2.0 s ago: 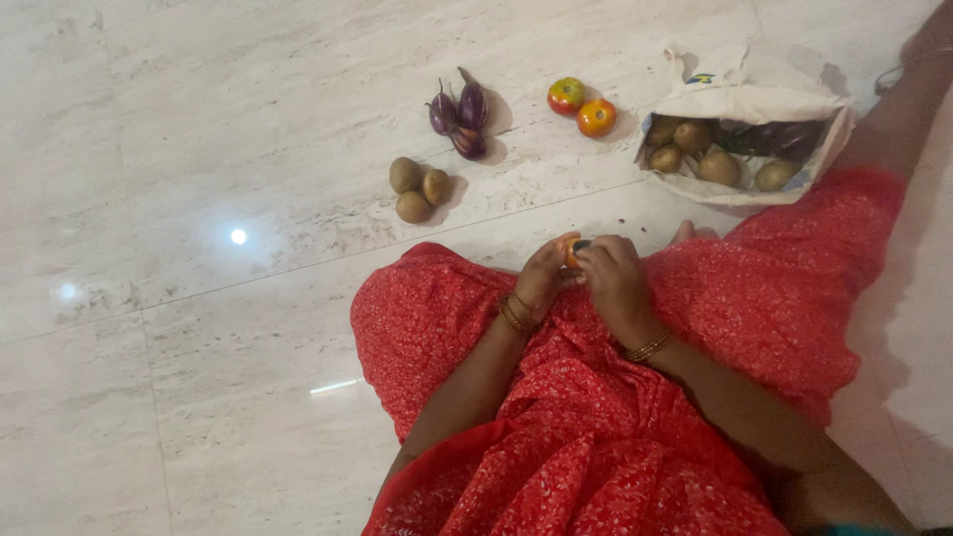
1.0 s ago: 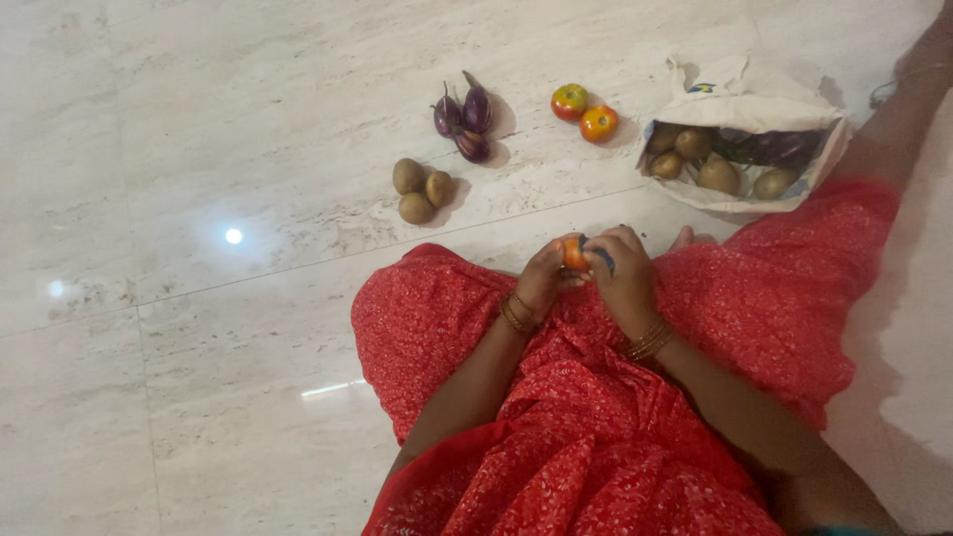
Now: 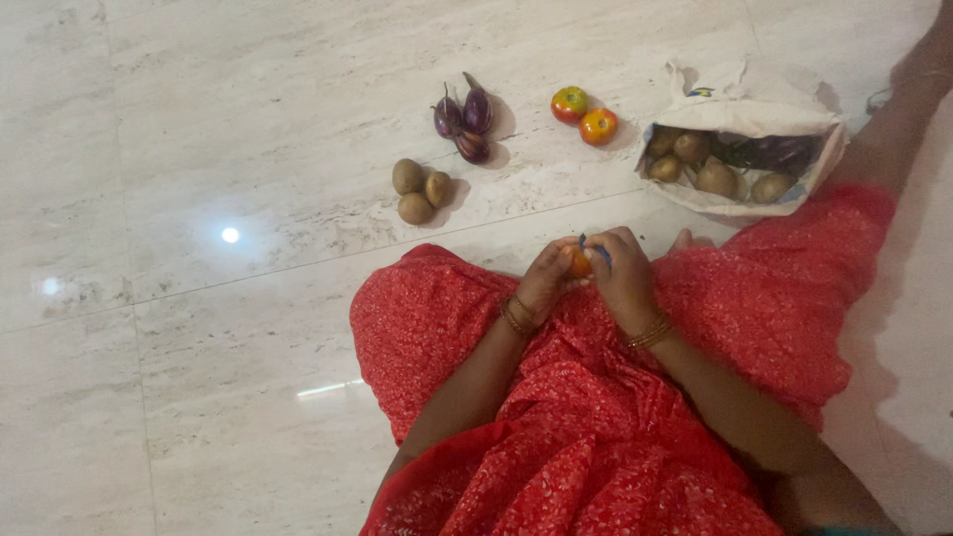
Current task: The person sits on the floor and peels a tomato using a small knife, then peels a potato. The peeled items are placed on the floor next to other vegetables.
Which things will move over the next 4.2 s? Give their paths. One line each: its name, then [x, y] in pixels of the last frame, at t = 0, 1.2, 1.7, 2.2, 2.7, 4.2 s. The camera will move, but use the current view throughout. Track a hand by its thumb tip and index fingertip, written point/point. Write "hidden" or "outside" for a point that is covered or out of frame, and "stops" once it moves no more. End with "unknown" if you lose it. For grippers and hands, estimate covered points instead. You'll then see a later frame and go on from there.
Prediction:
small blue scrub pad: [597, 250] [605, 251] [586, 257] [574, 260] [603, 243] [578, 248]
left hand: [566, 248]/[581, 243] [552, 244]/[576, 246] [568, 250]/[582, 248] [546, 241]/[570, 238] [563, 246]/[579, 243] [557, 244]/[582, 246]
right hand: [589, 250]/[592, 244] [595, 251]/[598, 244] [584, 255]/[585, 249] [573, 277]/[573, 266] [591, 237]/[592, 233] [580, 263]/[580, 256]

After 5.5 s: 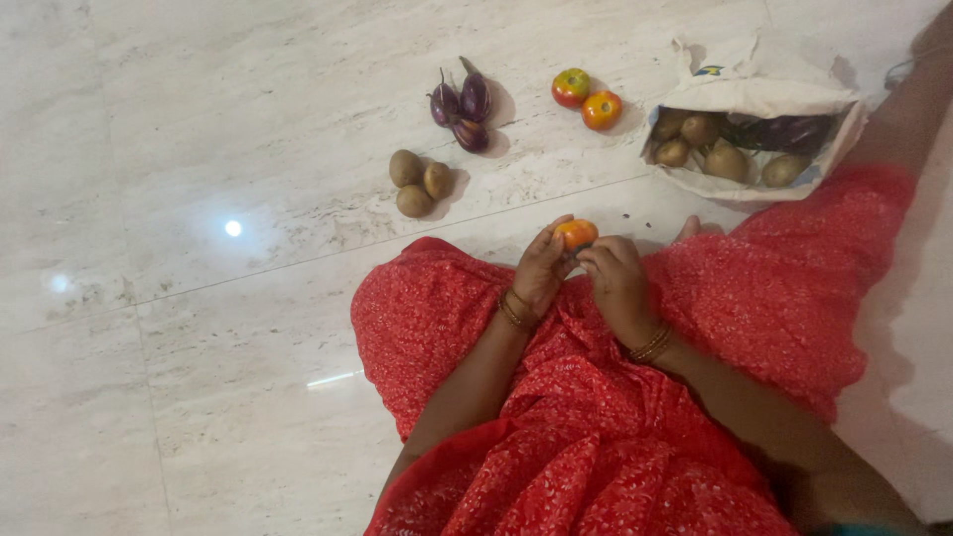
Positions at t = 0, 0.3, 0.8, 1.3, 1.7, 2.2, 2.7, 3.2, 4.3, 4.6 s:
orange tomato: [575, 234] [574, 234] [571, 239] [570, 243] [574, 250] [567, 246] [573, 249] [574, 253] [588, 317] [587, 334]
small blue scrub pad: [576, 253] [595, 251] [594, 249] [593, 247] [592, 245] [587, 247] [594, 241] [600, 246] [601, 324] [613, 327]
left hand: [559, 233]/[572, 217] [562, 233]/[573, 217] [563, 244]/[573, 227] [564, 246]/[574, 230] [561, 243]/[575, 230] [554, 242]/[568, 229] [555, 244]/[572, 230] [558, 253]/[577, 230] [566, 325]/[588, 284] [558, 346]/[591, 292]
right hand: [583, 263]/[583, 253] [596, 253]/[595, 230] [591, 255]/[587, 242] [593, 257]/[589, 242] [599, 249]/[596, 238] [594, 251]/[593, 239] [601, 242]/[598, 234] [604, 244]/[600, 234] [610, 325]/[607, 312] [619, 326]/[614, 312]

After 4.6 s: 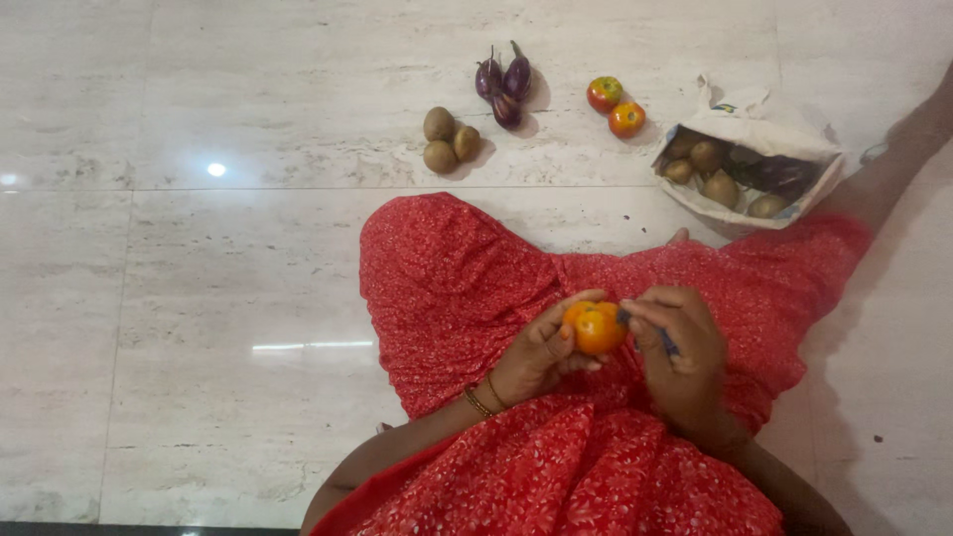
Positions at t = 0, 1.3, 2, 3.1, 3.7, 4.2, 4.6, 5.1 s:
small blue scrub pad: [627, 317] [597, 319] [623, 320] [618, 325] [608, 328] [601, 329] [596, 334] [606, 324]
right hand: [632, 317]/[630, 304] [595, 333]/[594, 322] [623, 317]/[622, 304] [618, 328]/[620, 316] [598, 344]/[601, 332] [593, 347]/[593, 338] [584, 357]/[586, 350] [600, 337]/[602, 327]

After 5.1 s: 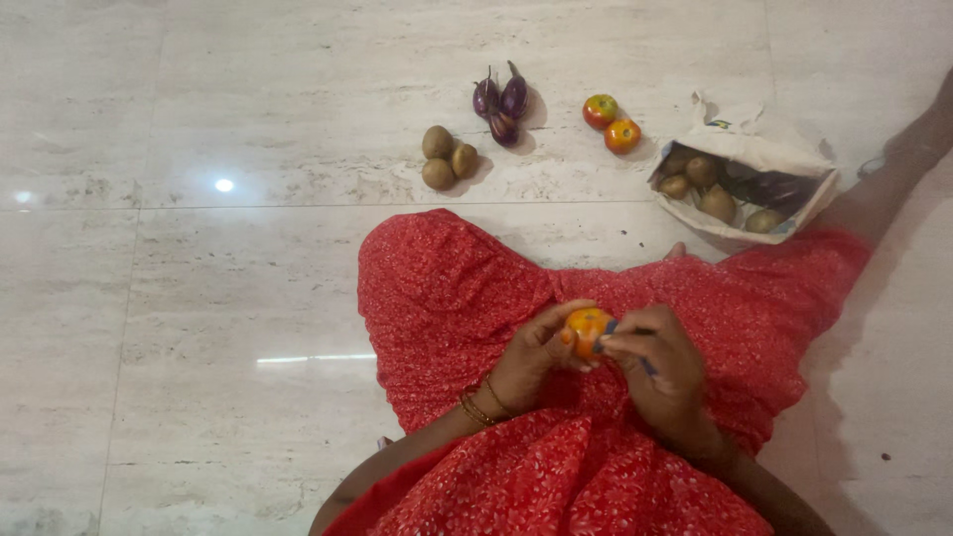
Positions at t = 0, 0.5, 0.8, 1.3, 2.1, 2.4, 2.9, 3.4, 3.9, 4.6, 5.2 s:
small blue scrub pad: [609, 333] [611, 336] [596, 336] [591, 331] [592, 333] [602, 336] [616, 329] [608, 331] [607, 334] [590, 347] [605, 329]
left hand: [568, 331]/[589, 307] [561, 326]/[589, 305] [580, 349]/[594, 307] [568, 332]/[585, 303] [559, 329]/[582, 306] [557, 327]/[582, 307] [555, 327]/[585, 304] [543, 326]/[578, 315] [548, 328]/[556, 309] [558, 336]/[560, 309] [553, 337]/[559, 308]
right hand: [604, 347]/[606, 336] [609, 346]/[609, 335] [591, 355]/[596, 344] [590, 351]/[588, 341] [596, 338]/[598, 325] [600, 346]/[605, 335] [620, 339]/[620, 327] [606, 349]/[603, 338] [602, 353]/[596, 341] [584, 363]/[584, 355] [600, 346]/[600, 335]

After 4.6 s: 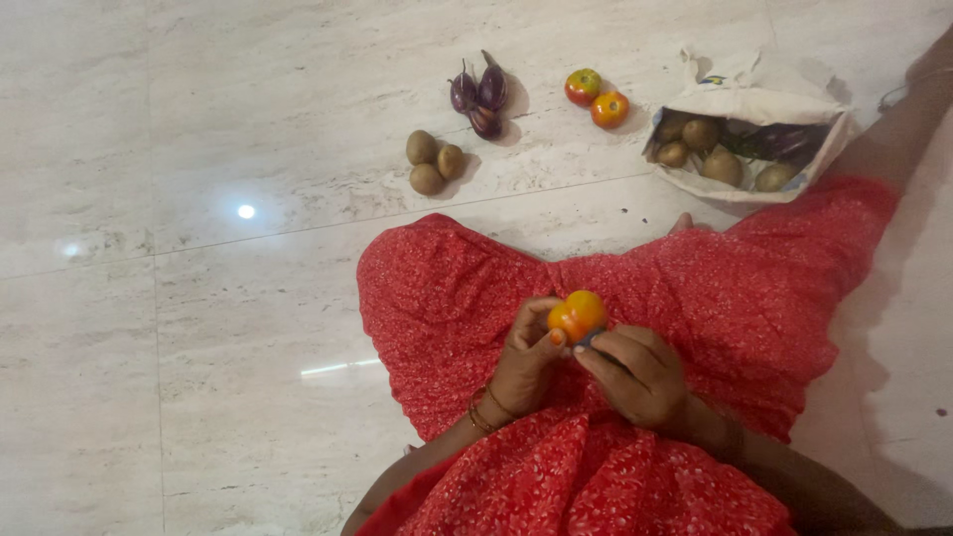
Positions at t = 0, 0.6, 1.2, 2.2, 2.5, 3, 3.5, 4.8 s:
orange tomato: [578, 316] [574, 314] [584, 317] [593, 331] [589, 333] [578, 321] [578, 325] [576, 342]
small blue scrub pad: [591, 339] [604, 320] [614, 312] [618, 317] [600, 325] [591, 333] [586, 332] [605, 331]
left hand: [562, 329]/[563, 300] [555, 332]/[561, 301] [570, 342]/[573, 307] [597, 363]/[585, 311] [595, 362]/[582, 308] [574, 347]/[575, 299] [572, 341]/[581, 301] [533, 332]/[583, 309]
right hand: [587, 356]/[584, 349] [601, 338]/[598, 328] [622, 324]/[617, 309] [627, 318]/[617, 308] [614, 330]/[605, 316] [599, 352]/[589, 337] [587, 359]/[579, 341] [615, 334]/[603, 319]

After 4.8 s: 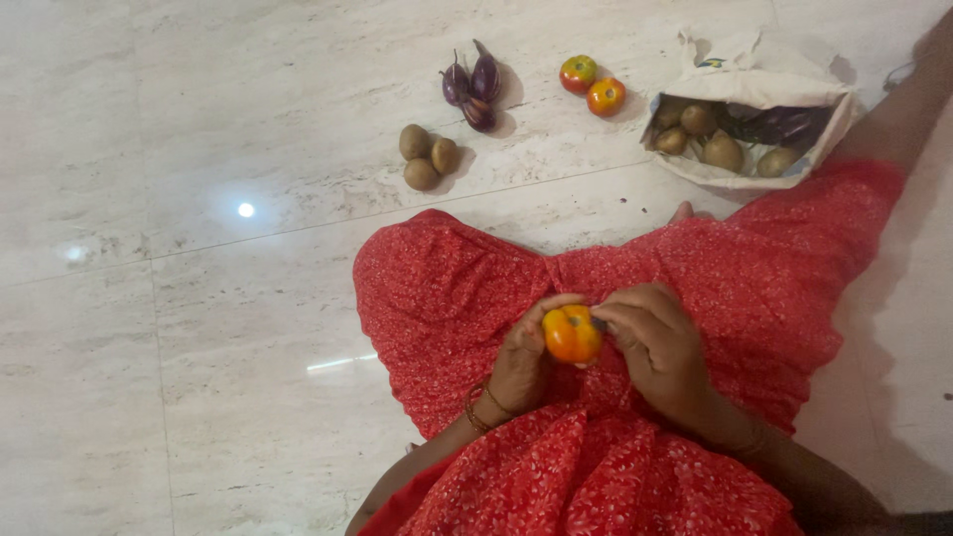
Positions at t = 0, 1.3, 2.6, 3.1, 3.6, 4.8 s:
orange tomato: [572, 333] [576, 328] [567, 308] [565, 308] [566, 312] [590, 286]
small blue scrub pad: [602, 322] [586, 308] [574, 320] [580, 315] [590, 306] [635, 288]
left hand: [528, 325]/[579, 299] [572, 341]/[574, 298] [549, 317]/[570, 288] [564, 324]/[568, 279] [542, 315]/[570, 284] [576, 295]/[582, 259]
right hand: [611, 324]/[599, 309] [606, 329]/[595, 310] [583, 341]/[581, 330] [585, 339]/[586, 325] [597, 323]/[595, 313] [625, 286]/[626, 277]

